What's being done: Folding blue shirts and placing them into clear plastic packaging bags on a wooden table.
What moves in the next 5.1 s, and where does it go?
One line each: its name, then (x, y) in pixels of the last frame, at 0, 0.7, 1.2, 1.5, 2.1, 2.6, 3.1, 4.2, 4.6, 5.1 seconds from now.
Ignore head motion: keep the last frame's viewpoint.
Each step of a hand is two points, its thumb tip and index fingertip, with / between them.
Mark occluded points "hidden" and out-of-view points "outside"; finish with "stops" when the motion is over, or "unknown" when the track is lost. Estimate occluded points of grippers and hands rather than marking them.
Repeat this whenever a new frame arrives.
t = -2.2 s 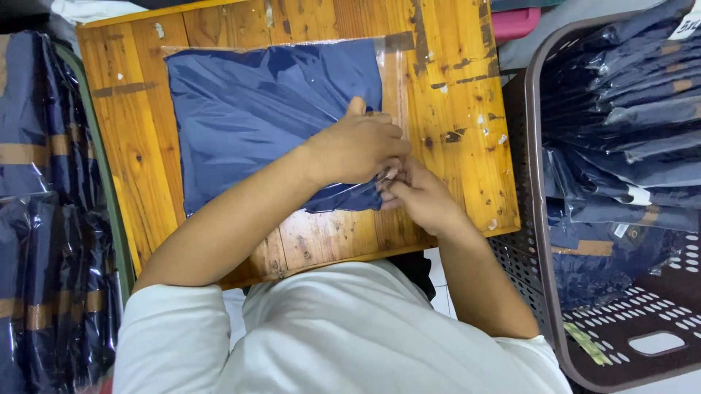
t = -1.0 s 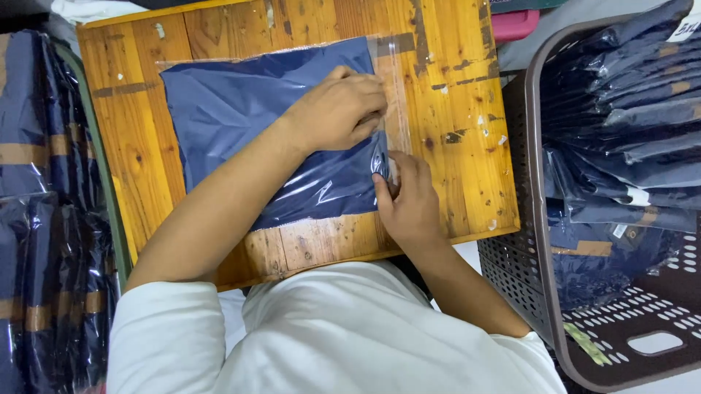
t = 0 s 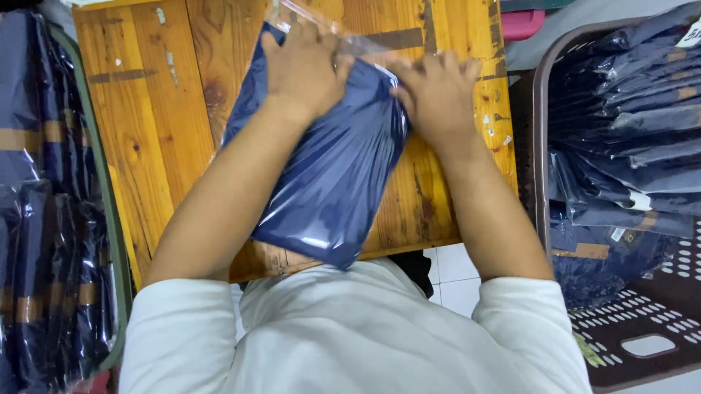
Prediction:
folded blue shirt in clear plastic bag: (315, 148) (307, 161) (306, 159) (304, 158) (305, 154) (306, 157) (304, 160) (289, 161) stops
thin clear adhesive backing strip: (280, 37) (280, 37) (280, 37) (280, 37) (280, 37) (280, 37) (307, 36) (289, 38) stops
left hand: (352, 58)/(332, 36) (274, 65)/(273, 74) (275, 65)/(271, 71) (274, 82)/(258, 43) (297, 101)/(280, 63) (272, 94)/(259, 61) (200, 66)/(205, 65) (200, 64)/(205, 49) stops
right hand: (388, 91)/(391, 63) (281, 116)/(285, 60) (282, 115)/(285, 63) (298, 108)/(291, 55) (298, 108)/(309, 71) (302, 119)/(308, 74) (216, 44)/(211, 43) (203, 52)/(198, 47) (206, 57)/(201, 47) (207, 50)/(203, 48)

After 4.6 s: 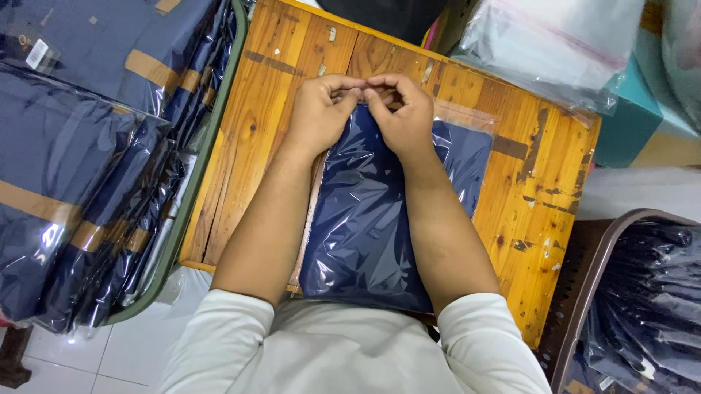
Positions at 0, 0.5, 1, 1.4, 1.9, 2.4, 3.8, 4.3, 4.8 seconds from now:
folded blue shirt in clear plastic bag: (391, 206) (394, 207) (393, 206) (399, 206) (400, 210) (409, 213) (394, 210) stops
thin clear adhesive backing strip: (434, 105) (435, 106) (397, 88) (492, 96) (667, 183) (587, 157) hidden hidden hidden
left hand: (361, 90)/(368, 83) (361, 93)/(371, 85) (355, 88)/(364, 81) (339, 87)/(348, 68) (339, 83)/(352, 84) (422, 135)/(424, 110) (441, 114)/(438, 118) (444, 140)/(433, 129) (436, 157)/(434, 125)
right hand: (368, 91)/(370, 82) (373, 86)/(370, 83) (409, 66)/(409, 66) (571, 65)/(571, 69) outside (633, 155)/(653, 153) (492, 120)/(504, 117) (445, 102)/(441, 89) (454, 105)/(442, 109)

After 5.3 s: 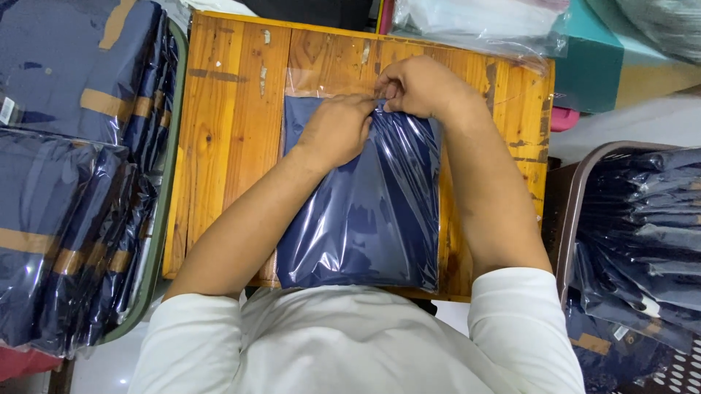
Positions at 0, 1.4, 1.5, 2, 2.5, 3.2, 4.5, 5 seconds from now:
left hand: (368, 118)/(377, 109) (352, 103)/(352, 105) (351, 110)/(357, 112) (349, 98)/(348, 104) (351, 104)/(355, 103) (351, 108)/(355, 105) (290, 93)/(294, 88) (302, 98)/(301, 91)
right hand: (390, 109)/(379, 90) (401, 107)/(411, 98) (411, 101)/(414, 93) (418, 108)/(426, 99) (434, 106)/(432, 102) (443, 118)/(429, 108) (325, 101)/(319, 93) (315, 96)/(308, 93)

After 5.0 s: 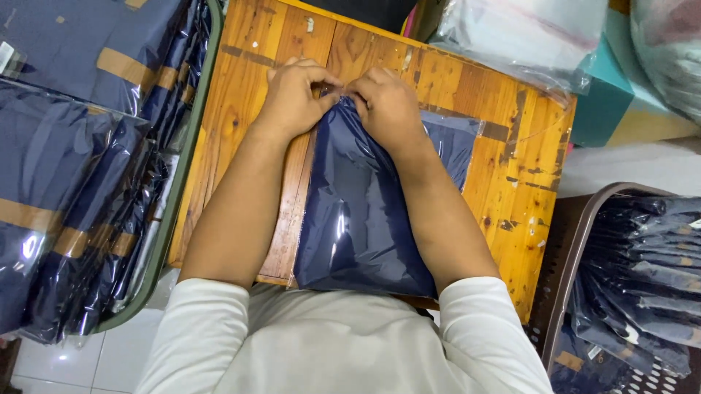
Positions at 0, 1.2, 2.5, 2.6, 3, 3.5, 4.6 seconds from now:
left hand: (343, 94)/(343, 87) (322, 109)/(327, 101) (391, 140)/(392, 101) (396, 155)/(394, 114) (394, 166)/(393, 118) (415, 143)/(405, 107) (414, 135)/(412, 98)
right hand: (356, 94)/(349, 90) (360, 112)/(352, 116) (402, 125)/(403, 112) (398, 143)/(398, 115) (414, 150)/(436, 111) (414, 154)/(427, 118) (415, 137)/(423, 108)

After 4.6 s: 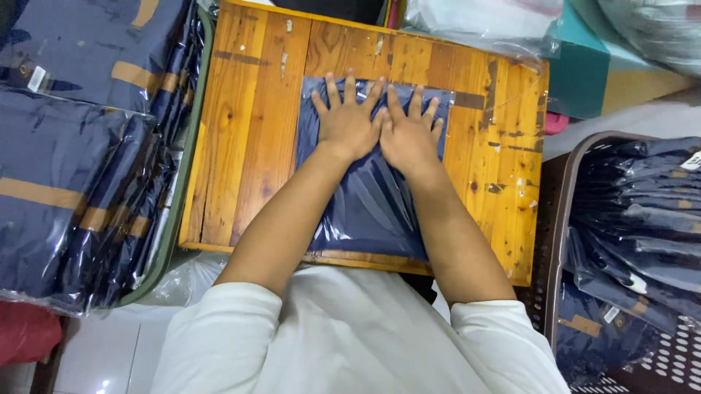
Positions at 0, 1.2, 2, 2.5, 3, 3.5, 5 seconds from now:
folded blue shirt in clear plastic bag: (370, 170) (370, 158) (371, 155) (370, 156) (370, 153) (369, 154) (341, 140)
left hand: (386, 109)/(381, 77) (385, 106)/(377, 79) (386, 103)/(378, 80) (406, 122)/(379, 78) (407, 127)/(385, 81) (405, 127)/(384, 78) (314, 121)/(358, 113)
right hand: (385, 110)/(392, 85) (368, 118)/(390, 84) (373, 113)/(390, 85) (413, 119)/(421, 89) (356, 222)/(391, 152) (356, 219)/(389, 152) (391, 69)/outside

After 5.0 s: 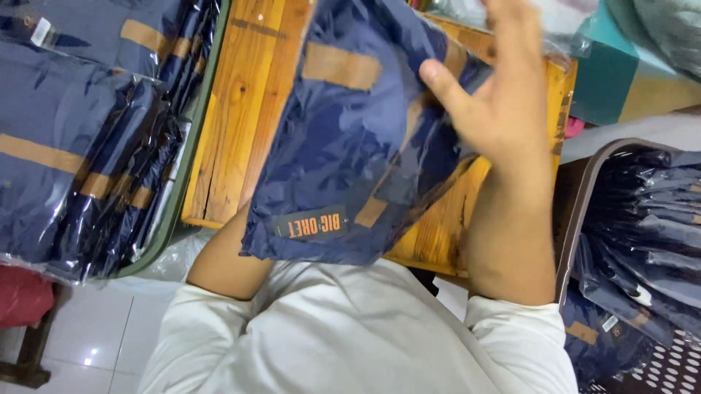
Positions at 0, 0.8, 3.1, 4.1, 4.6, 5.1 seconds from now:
folded blue shirt in clear plastic bag: (361, 131) (384, 116) outside outside outside hidden
left hand: (335, 109)/(378, 105) (279, 107)/(284, 102) outside (69, 35)/outside outside (409, 186)/(400, 158)
right hand: (425, 61)/outside (484, 85)/(473, 102) outside (95, 68)/(105, 18) (215, 108)/(217, 70) (349, 221)/(356, 207)

